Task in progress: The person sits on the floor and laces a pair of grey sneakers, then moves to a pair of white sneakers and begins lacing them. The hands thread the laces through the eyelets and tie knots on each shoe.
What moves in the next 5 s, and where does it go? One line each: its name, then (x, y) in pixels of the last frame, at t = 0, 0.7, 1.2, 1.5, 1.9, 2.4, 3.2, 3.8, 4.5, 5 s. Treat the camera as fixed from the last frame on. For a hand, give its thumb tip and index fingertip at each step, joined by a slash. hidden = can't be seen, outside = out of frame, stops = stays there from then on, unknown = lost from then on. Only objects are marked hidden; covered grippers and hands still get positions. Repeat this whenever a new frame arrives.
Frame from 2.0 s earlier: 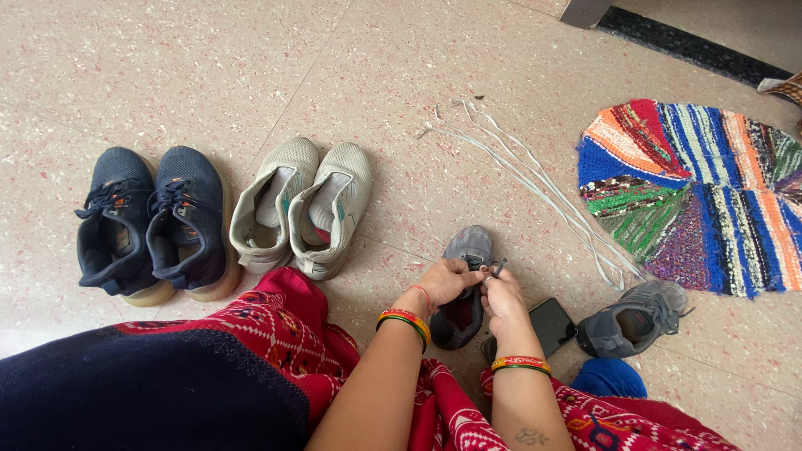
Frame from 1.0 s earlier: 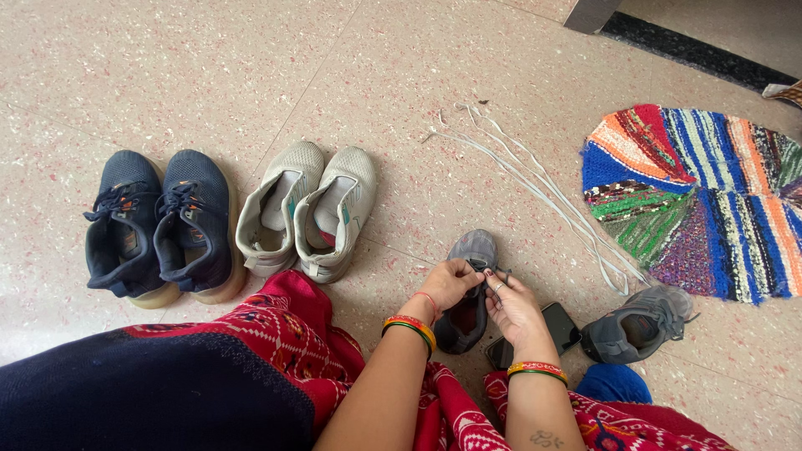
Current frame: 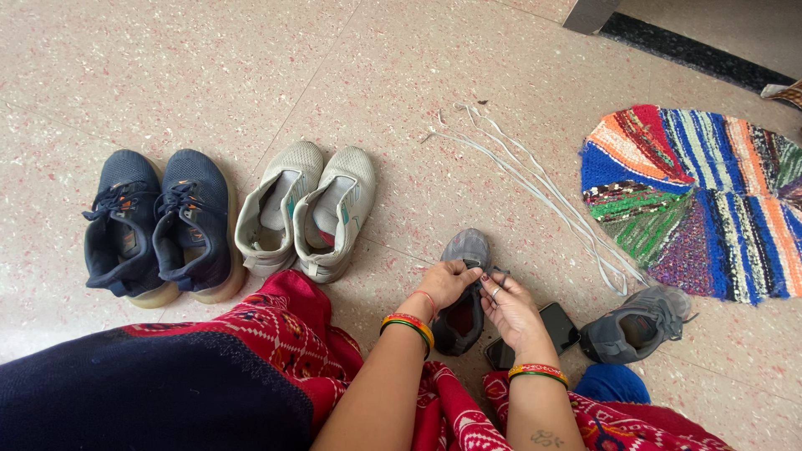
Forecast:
left hand: (479, 272)/(470, 280) (483, 285)/(476, 293) (482, 284)/(467, 283) (472, 266)/(466, 271) (479, 274)/(465, 263) (474, 271)/(472, 268) (473, 266)/(469, 270) (473, 266)/(468, 269) (475, 265)/(469, 270) (482, 276)/(478, 273)
right hand: (488, 280)/(487, 276) (483, 270)/(485, 277) (511, 265)/(505, 268) (525, 257)/(521, 259) (510, 258)/(505, 263) (485, 280)/(480, 271) (499, 278)/(494, 266) (512, 267)/(507, 260) (516, 259)/(516, 254) (516, 265)/(521, 256)

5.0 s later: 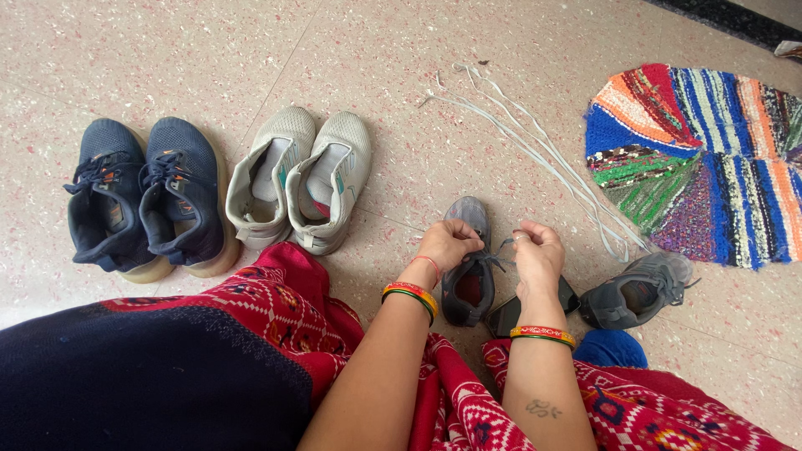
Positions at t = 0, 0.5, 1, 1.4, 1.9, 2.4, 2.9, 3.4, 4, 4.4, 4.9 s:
grey sneaker: (469, 263) (468, 262) (469, 262) (470, 260) (469, 259) (470, 255) (474, 236) (476, 233) (471, 225) (466, 217) (453, 197)
grey sneaker: (635, 292) (635, 292) (635, 292) (635, 292) (635, 292) (635, 292) (635, 292) (635, 292) (640, 293) (588, 215) (495, 215)
left hand: (481, 246)/(477, 243) (477, 238)/(475, 233) (476, 241)/(472, 239) (465, 233)/(458, 234) (465, 268)/(454, 260) (465, 281)/(447, 261) (453, 250)/(445, 236) (459, 228)/(450, 215) (483, 259)/(472, 214) (461, 266)/(446, 219) (443, 244)/(432, 201)
right hand: (516, 234)/(521, 225) (482, 255)/(482, 248) (498, 248)/(496, 241) (532, 228)/(535, 219) (507, 253)/(499, 250) (484, 279)/(488, 267) (482, 261)/(490, 246) (534, 245)/(540, 234) (602, 308)/(622, 294) (561, 253)/(578, 233) (469, 269)/(477, 242)

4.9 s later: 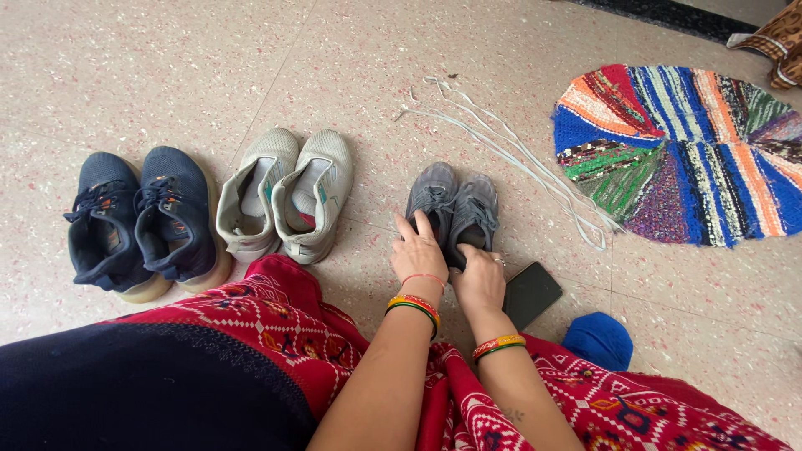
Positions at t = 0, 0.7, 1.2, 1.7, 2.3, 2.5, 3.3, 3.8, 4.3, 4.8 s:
grey sneaker: (432, 204) (432, 207) (437, 200) (522, 189) (647, 272) (636, 283) (620, 296) stops
grey sneaker: (474, 218) (474, 216) (479, 212) (571, 216) (694, 313) (677, 326) (655, 333) stops
white sneaker: (313, 195) (313, 195) (313, 195) (313, 195) (313, 195) (313, 195) (313, 195) (313, 195) (327, 187) (334, 193)
left hand: (427, 250)/(414, 210) (430, 254)/(431, 248) (431, 239)/(437, 241) (512, 246)/(517, 243) (629, 316)/(632, 311) (621, 329)/(625, 317) (597, 264)/(599, 224) (473, 230)/(464, 194) (308, 216)/(286, 198) (293, 225)/(286, 220)
right hand: (454, 272)/(460, 246) (452, 276)/(465, 244) (453, 263)/(468, 255) (529, 269)/(542, 261) (633, 341)/(641, 338) (622, 345)/(639, 341) (599, 259)/(634, 239) (477, 230)/(488, 202) (330, 263)/(335, 228) (331, 280)/(318, 238)

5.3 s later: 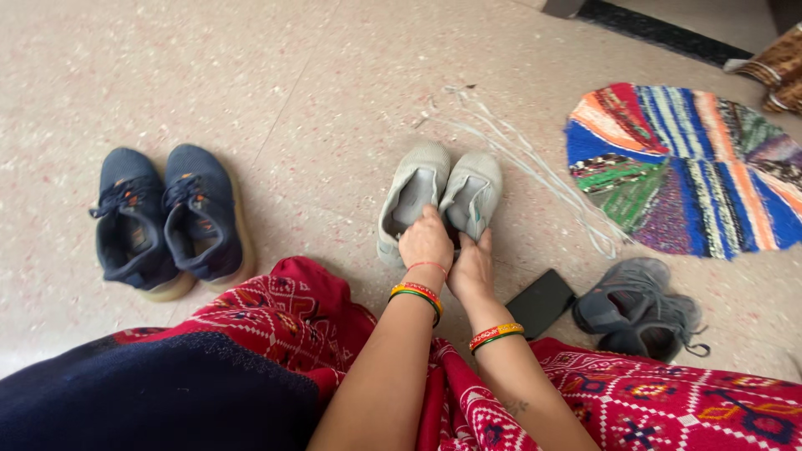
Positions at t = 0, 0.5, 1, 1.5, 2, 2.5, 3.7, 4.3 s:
white sneaker: (411, 200) (451, 196) stops
white sneaker: (469, 204) (491, 217) (498, 221) stops
white shoelace: (524, 167) (524, 167) (524, 167) (524, 167) (520, 160) (474, 125) (533, 157) (593, 162)
left hand: (434, 230)/(430, 221) (507, 227)/(493, 203) (575, 242)/(574, 226) (571, 248)/(570, 237) (564, 204)/(556, 215) (551, 153)/(535, 160) (461, 215)/(458, 230) (732, 132)/(715, 133)
right hand: (453, 250)/(461, 231) (506, 251)/(513, 232) (557, 251)/(579, 235) (568, 249)/(598, 237) (565, 222)/(569, 215) (579, 172)/(553, 182) (782, 134)/(769, 124) (696, 140)/(669, 139)

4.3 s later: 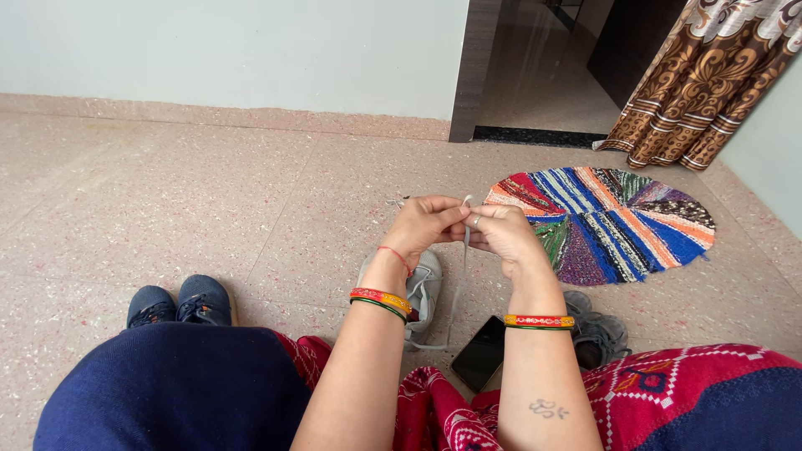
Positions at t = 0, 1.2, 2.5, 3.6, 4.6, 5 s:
white sneaker: (424, 291) (424, 291) (424, 291) (418, 284) (410, 297) (425, 307)
white shoelace: (466, 238) (463, 209) (411, 288) (402, 277) (388, 300) (365, 260)
left hand: (467, 208)/(469, 209) (459, 219)/(459, 218) (407, 256)/(408, 255) (425, 284)/(422, 288) (364, 240)/(362, 241) (418, 293)/(411, 293)
right hand: (467, 214)/(460, 216) (471, 204)/(464, 202) (452, 280)/(445, 275) (441, 290)/(436, 284) (420, 295)/(425, 283) (446, 308)/(444, 290)

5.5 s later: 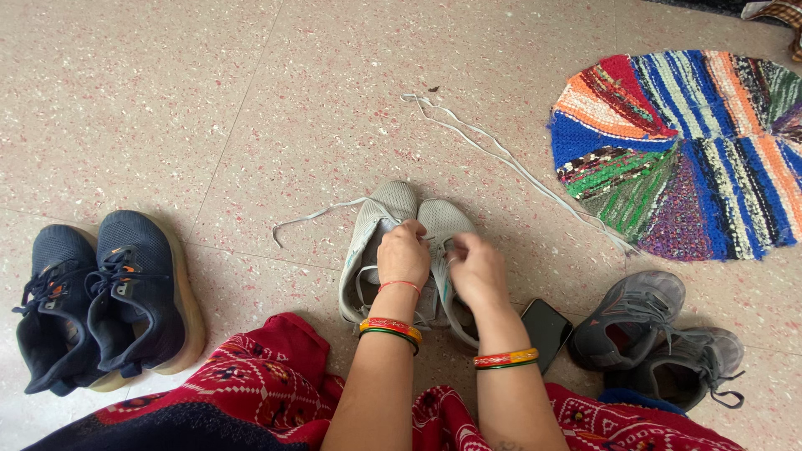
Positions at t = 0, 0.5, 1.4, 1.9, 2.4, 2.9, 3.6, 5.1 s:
left hand: (423, 238)/(422, 233) (429, 252)/(427, 251) (429, 252)/(429, 251) (428, 250)/(427, 250) (434, 250)/(429, 250) (444, 259)/(433, 252) (448, 254)/(444, 248) (449, 256)/(448, 250)
right hand: (452, 250)/(456, 236) (442, 267)/(444, 251) (441, 271)/(439, 249) (438, 275)/(441, 250) (465, 258)/(461, 242) (454, 267)/(452, 250) (463, 252)/(467, 249) (460, 257)/(464, 254)

